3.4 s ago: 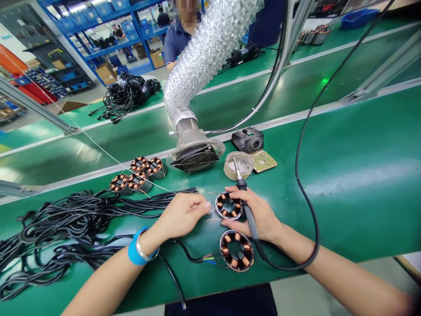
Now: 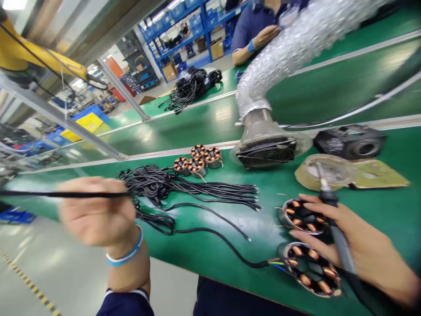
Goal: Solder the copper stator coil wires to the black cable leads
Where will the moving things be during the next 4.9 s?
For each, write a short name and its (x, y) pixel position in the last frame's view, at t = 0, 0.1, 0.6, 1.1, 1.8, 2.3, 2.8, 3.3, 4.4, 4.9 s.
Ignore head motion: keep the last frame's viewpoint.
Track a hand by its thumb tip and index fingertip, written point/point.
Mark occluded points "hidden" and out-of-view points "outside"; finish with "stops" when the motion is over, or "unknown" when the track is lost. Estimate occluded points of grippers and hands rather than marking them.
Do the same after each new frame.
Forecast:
soldering iron: hidden (338, 238) (382, 252) (386, 245) (357, 239) (338, 227) (339, 227) (325, 235) (333, 228) (329, 224)
black power cable: (92, 194) (167, 210) (181, 203) (175, 209) (182, 200) (180, 198) (182, 198) (180, 198) (178, 197) (184, 194)
thin solder wire: hidden (181, 172) (210, 146) (221, 136) (206, 140) (210, 137) (209, 143) (220, 138) (202, 150) (215, 142)
left hand: (108, 190)/(135, 190) (205, 197)/(205, 201) (273, 209)/(272, 215) (260, 246)/(260, 242) (271, 196)/(272, 207) (276, 192)/(272, 215) (281, 204)/(277, 208) (269, 192)/(264, 204) (275, 202)/(266, 210) (278, 201)/(264, 206)

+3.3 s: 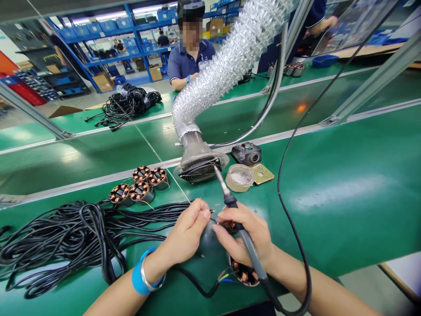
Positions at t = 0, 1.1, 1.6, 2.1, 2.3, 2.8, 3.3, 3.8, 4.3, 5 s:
soldering iron: (247, 239) (250, 230) (247, 228) (247, 227) (272, 230) (299, 223) (297, 219) (296, 218) (289, 223) (289, 238)
black power cable: (113, 251) (110, 251) (119, 243) (124, 240) (120, 243) (122, 244) (124, 241) stops
thin solder wire: (161, 162) (143, 178) (157, 167) (156, 163) (157, 168) stops
left hand: (209, 210)/(207, 221) (215, 217)/(210, 226) (216, 216)/(208, 222) (216, 211)/(207, 217) (214, 208)/(209, 212) stops
right hand: (220, 224)/(221, 217) (224, 216)/(221, 212) (223, 213)/(220, 210) (226, 211)/(222, 205) (246, 211)/(244, 192) (256, 214)/(250, 206) (260, 212)/(253, 205) (260, 211)/(253, 204) (252, 216)/(244, 207) (255, 228)/(245, 215)

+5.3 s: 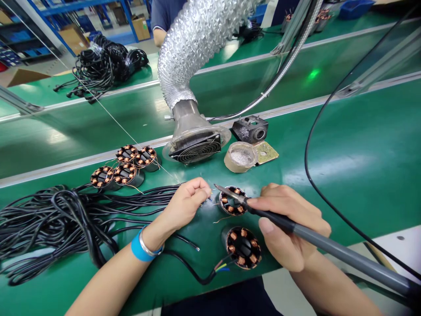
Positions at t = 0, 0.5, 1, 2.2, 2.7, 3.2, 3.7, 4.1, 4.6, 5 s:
soldering iron: (309, 235) (262, 218) (259, 225) (341, 232) (326, 221) (326, 234) (338, 258) (339, 255) (287, 234) (257, 235)
black power cable: (101, 235) (98, 239) (95, 242) (102, 243) (103, 244) (105, 243) (105, 243) (104, 243) (103, 247) (101, 250)
thin solder wire: (141, 147) (133, 147) (135, 146) (136, 161) stops
left hand: (210, 191)/(207, 197) (216, 195)/(209, 206) (216, 197)/(209, 207) (211, 198)/(205, 207) stops
right hand: (262, 219)/(252, 205) (234, 198)/(227, 192) (229, 204)/(220, 204) (280, 214)/(268, 198) (275, 211)/(263, 203) (270, 223)/(257, 213) (280, 238)/(266, 226) (280, 234)/(269, 221) (248, 206)/(249, 198) (228, 208)/(223, 211)

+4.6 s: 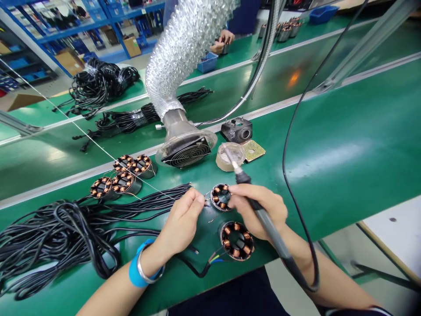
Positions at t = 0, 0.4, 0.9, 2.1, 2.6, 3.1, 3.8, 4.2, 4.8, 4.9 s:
soldering iron: (264, 219) (242, 224) (240, 223) (264, 231) (303, 249) (294, 264) (288, 278) (297, 281) (304, 215) (285, 196)
black power cable: (104, 248) (102, 250) (100, 249) (100, 250) (101, 252) (99, 253) stops
right hand: (234, 200)/(230, 191) (217, 204)/(210, 206) (219, 206)/(210, 205) (234, 207)/(226, 194) (254, 231)/(247, 222) (247, 240)/(236, 229) (247, 248)/(233, 237) (253, 251)/(240, 238) (264, 196)/(262, 185) (260, 183)/(259, 172)

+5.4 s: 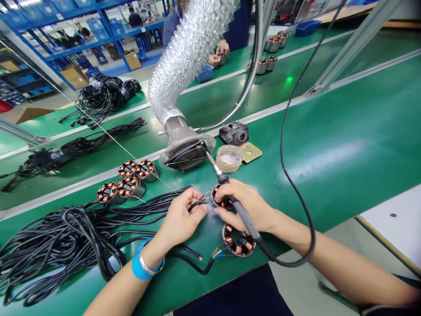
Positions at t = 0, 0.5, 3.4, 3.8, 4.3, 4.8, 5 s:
soldering iron: (240, 209) (243, 205) (196, 230) (112, 117) (150, 110) (147, 149) (213, 173)
copper-wound stator: (223, 197) (224, 196) (170, 219) (113, 127) (153, 126) (125, 133) (125, 133)
copper-wound stator: (239, 239) (239, 239) (195, 253) (118, 137) (160, 127) (146, 127) (138, 128)
black power cable: (184, 258) (184, 258) outside (16, 144) (89, 137) stops
black power cable: (109, 250) (113, 245) hidden outside (95, 131) stops
thin solder wire: (138, 162) (139, 164) hidden hidden hidden (44, 156) (84, 170)
right hand: (221, 206)/(220, 200) (221, 204)/(219, 195) (174, 226)/(169, 220) (109, 130)/(104, 115) (137, 120)/(142, 114) (120, 147)/(117, 143) (181, 168)/(164, 151)

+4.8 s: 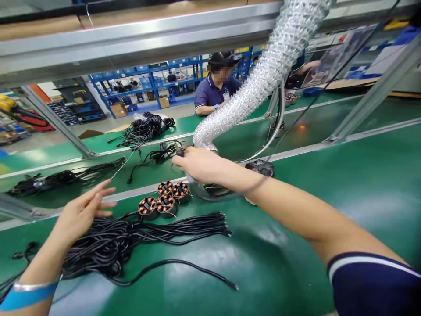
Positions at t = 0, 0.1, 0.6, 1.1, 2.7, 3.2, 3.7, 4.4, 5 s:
soldering iron: (201, 171) (266, 196) (334, 215) (335, 236) (281, 128) hidden hidden (296, 258) (298, 266)
copper-wound stator: (160, 159) (151, 160) stops
black power cable: (164, 262) (164, 262) (157, 265) (145, 269) hidden hidden (162, 255) stops
thin solder wire: (122, 167) (146, 181) (161, 193) (172, 176) hidden hidden (177, 179) (176, 177) (186, 178)
copper-wound stator: hidden hidden hidden hidden (276, 133) hidden hidden (249, 222) (249, 222)
left hand: (105, 190)/(109, 182) (125, 226)/(135, 210) (217, 283)/(222, 272) (201, 230)/(201, 231) unknown
right hand: (183, 167)/(180, 164) (237, 189)/(224, 174) (309, 206)/(299, 198) (308, 224)/(302, 222) (273, 127)/(274, 123) unknown

